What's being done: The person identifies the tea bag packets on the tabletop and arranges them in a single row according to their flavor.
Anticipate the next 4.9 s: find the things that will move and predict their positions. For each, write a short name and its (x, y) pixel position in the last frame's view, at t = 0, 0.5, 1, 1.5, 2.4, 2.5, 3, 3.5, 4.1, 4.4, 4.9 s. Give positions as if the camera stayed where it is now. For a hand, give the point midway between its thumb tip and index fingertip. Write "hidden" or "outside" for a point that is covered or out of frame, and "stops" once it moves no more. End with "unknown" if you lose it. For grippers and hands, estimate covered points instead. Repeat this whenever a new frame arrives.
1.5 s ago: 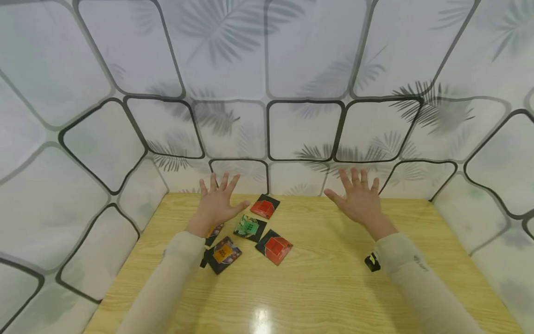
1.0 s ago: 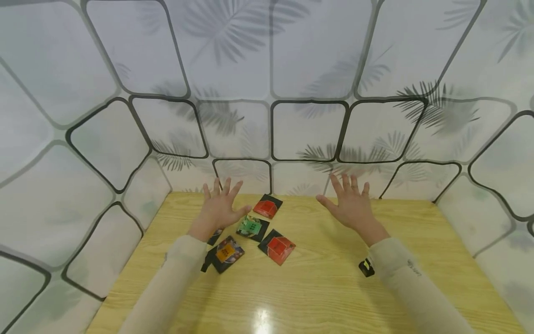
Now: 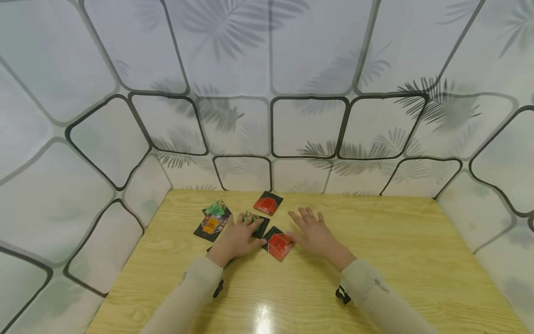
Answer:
red tea bag packet: (277, 244) (278, 244) (279, 244) (282, 245) (286, 244) (286, 244) (284, 246) (293, 241) (323, 225) (335, 221) (355, 219)
left hand: (264, 228) (273, 235) (264, 225) unknown
right hand: (288, 222) (282, 236) (284, 240) (286, 234) (288, 241) (292, 242) (287, 244) (290, 240) (321, 226) (332, 222) (352, 220)

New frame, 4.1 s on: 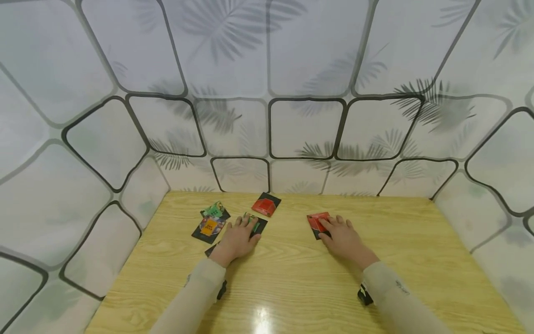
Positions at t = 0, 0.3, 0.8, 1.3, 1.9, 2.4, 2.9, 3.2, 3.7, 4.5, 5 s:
red tea bag packet: (321, 225) (333, 222) (353, 219) (365, 217) stops
red tea bag packet: (266, 205) (266, 205) (266, 205) (266, 205) (266, 205) (266, 205) (267, 206) (269, 205) (278, 213) (289, 216) (290, 217)
right hand: (319, 226) (331, 223) (350, 220) (362, 218) stops

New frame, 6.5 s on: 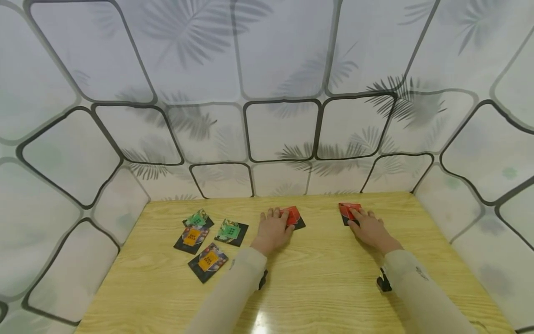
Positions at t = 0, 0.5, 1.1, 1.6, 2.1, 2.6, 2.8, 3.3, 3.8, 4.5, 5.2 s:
red tea bag packet: (292, 219) (297, 219) (304, 219) (309, 219) (311, 218) (314, 218) (316, 218) (320, 218) (324, 217) stops
left hand: (291, 217) (297, 218) (304, 218) (308, 218) (310, 217) (314, 217) (316, 217) (320, 216) (323, 216) unknown

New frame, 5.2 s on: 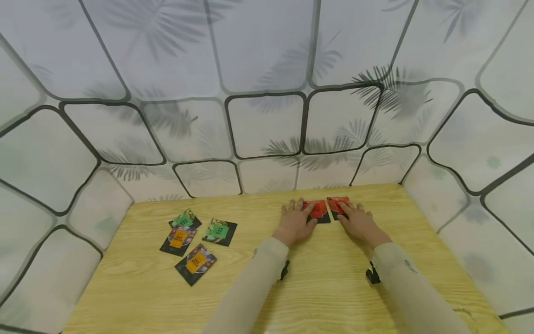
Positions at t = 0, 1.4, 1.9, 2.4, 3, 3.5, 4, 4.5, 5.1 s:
green tea bag packet: (219, 232) (219, 232) (221, 232) (221, 233) (222, 231) (226, 228) (227, 228) (232, 225) (236, 225)
left hand: (315, 210) (247, 218) (227, 221) (220, 224) (223, 229) (227, 226) (228, 228) (233, 226) (237, 224)

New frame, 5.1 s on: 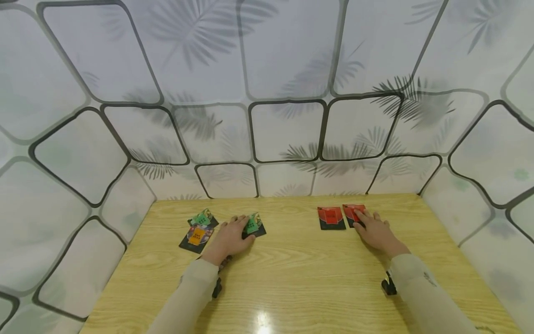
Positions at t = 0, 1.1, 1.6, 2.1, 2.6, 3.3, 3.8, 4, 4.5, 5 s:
green tea bag packet: (252, 226) (271, 224) (275, 223) (281, 222) (287, 222) (294, 222) (298, 221) (299, 221) stops
left hand: (253, 225) (271, 223) (275, 222) (281, 221) (285, 221) (293, 220) (297, 220) unknown

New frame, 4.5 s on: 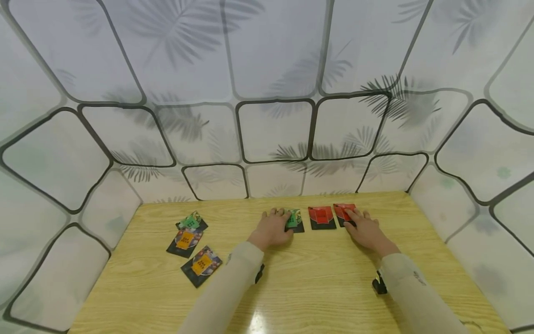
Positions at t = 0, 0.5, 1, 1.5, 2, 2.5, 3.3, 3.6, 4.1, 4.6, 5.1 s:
green tea bag packet: (192, 223) (192, 223) (192, 223) (192, 223) (192, 223) (192, 223) (195, 224) (193, 224) (196, 224) (202, 223) (212, 222)
left hand: (291, 220) (293, 219) (294, 218) (295, 219) (290, 215) (256, 208) (202, 220) (196, 221) (197, 223) (205, 223) (214, 222)

